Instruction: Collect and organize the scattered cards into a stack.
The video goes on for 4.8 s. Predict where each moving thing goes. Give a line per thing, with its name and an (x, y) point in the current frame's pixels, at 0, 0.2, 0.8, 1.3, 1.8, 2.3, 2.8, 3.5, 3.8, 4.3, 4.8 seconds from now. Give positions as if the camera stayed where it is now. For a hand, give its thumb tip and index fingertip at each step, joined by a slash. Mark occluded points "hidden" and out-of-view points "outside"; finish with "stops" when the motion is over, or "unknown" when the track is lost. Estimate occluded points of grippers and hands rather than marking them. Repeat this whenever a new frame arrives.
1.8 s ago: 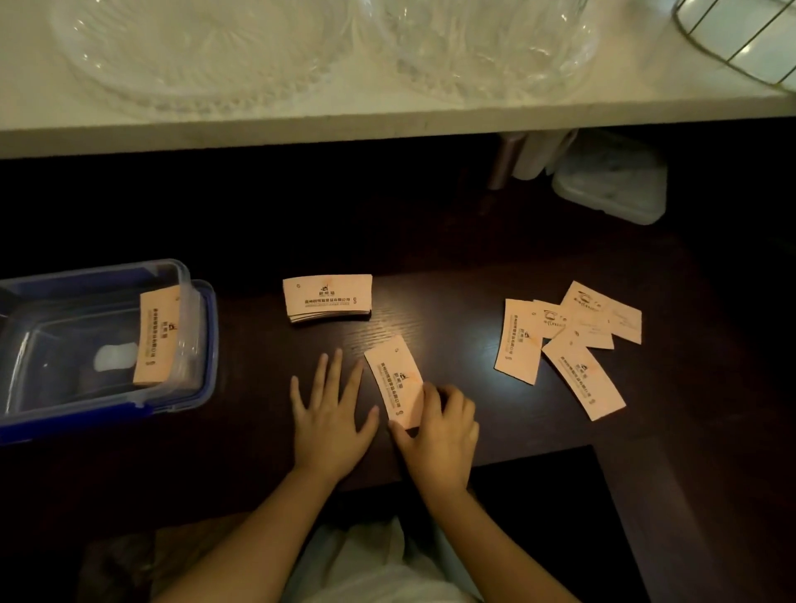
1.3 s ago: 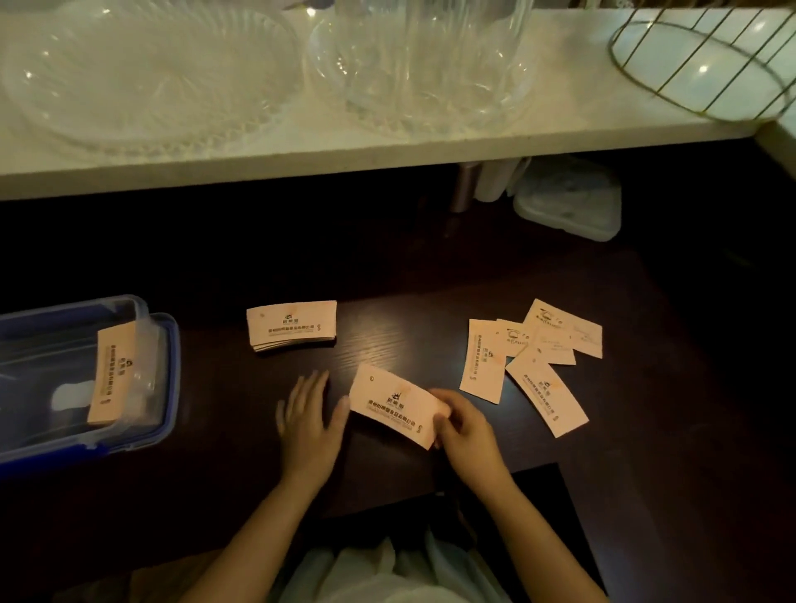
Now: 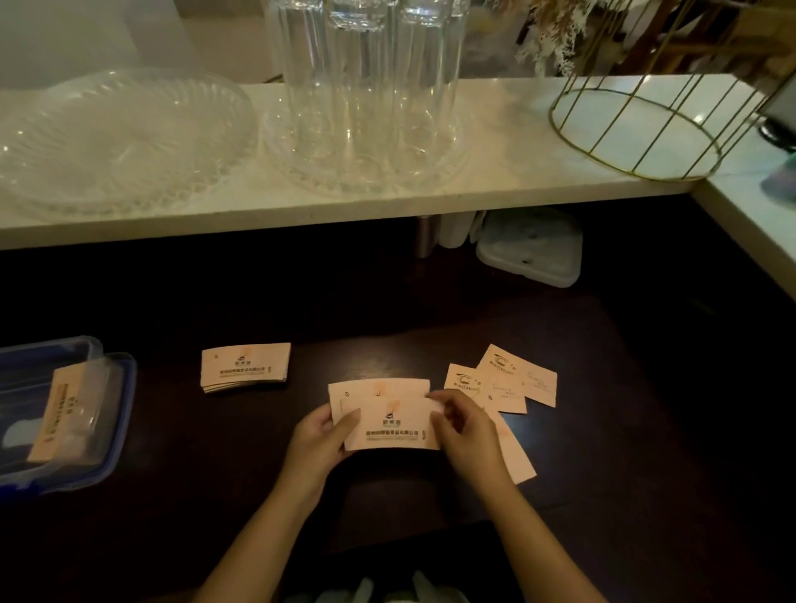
pink printed card: (373, 389) (376, 385) (373, 388) (359, 387) (330, 385) (325, 381) (313, 392) hidden hidden hidden hidden
pink printed card: (512, 453) (479, 428) (468, 415) (391, 420) (369, 414) hidden hidden hidden hidden hidden hidden
pink printed card: (486, 388) (486, 388) (486, 388) (480, 388) (475, 387) (395, 405) (356, 420) (329, 418) hidden hidden hidden
pink printed card: (520, 374) (520, 374) (520, 374) (520, 374) (520, 374) (520, 374) (506, 369) (403, 400) (335, 422) (282, 401) (262, 369)
left hand: (357, 413)/(359, 401) (363, 413)/(362, 402) (365, 414)/(366, 401) (355, 422)/(352, 405) (330, 422)/(326, 406) (330, 418)/(329, 405) (326, 431)/(316, 419) (318, 430)/(307, 419) (297, 435)/(288, 420) (242, 408)/(236, 397) (227, 370)/(204, 365)
right hand: (434, 412)/(425, 397) (485, 418)/(512, 401) (508, 426)/(510, 409) (498, 407)/(501, 371) (505, 404)/(493, 373) (423, 399)/(418, 385) (507, 406)/(508, 355) (433, 397)/(418, 382) (361, 411)/(352, 375) (300, 391)/(299, 378) (273, 363)/(284, 355)

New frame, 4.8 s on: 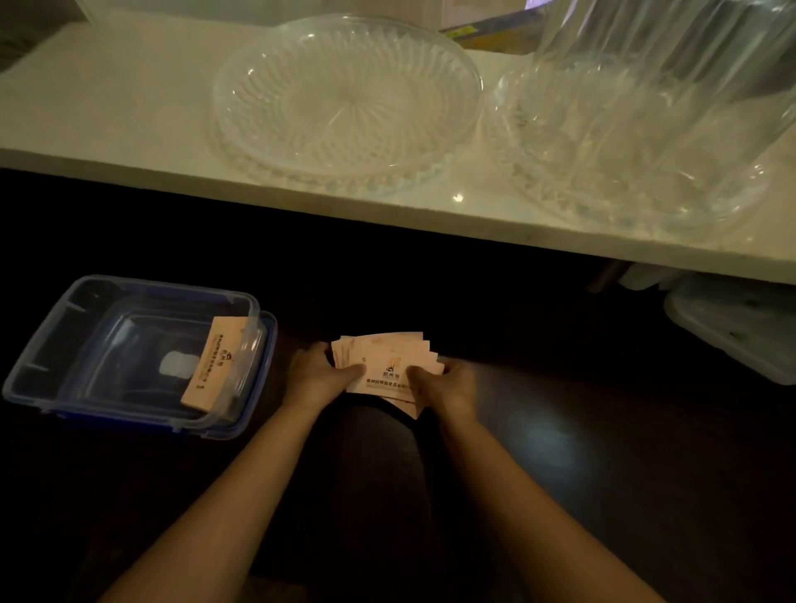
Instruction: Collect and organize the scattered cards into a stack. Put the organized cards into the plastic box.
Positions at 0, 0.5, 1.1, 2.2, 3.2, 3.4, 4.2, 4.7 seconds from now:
stack of pink cards: (385, 369) (388, 374) (453, 427) (481, 459) (483, 452) (470, 450) (353, 443) (104, 343)
left hand: (361, 365)/(337, 349) (361, 376)/(346, 339) (431, 449)/(430, 381) (448, 468)/(436, 417) (469, 452)/(458, 428) (462, 445)/(439, 414) (339, 449)/(311, 412) (92, 342)/(91, 328)
right hand: (407, 371)/(419, 365) (407, 378)/(427, 368) (488, 452)/(485, 394) (503, 486)/(528, 439) (491, 486)/(501, 460) (478, 489)/(482, 467) (357, 433)/(353, 426) (183, 369)/(181, 328)

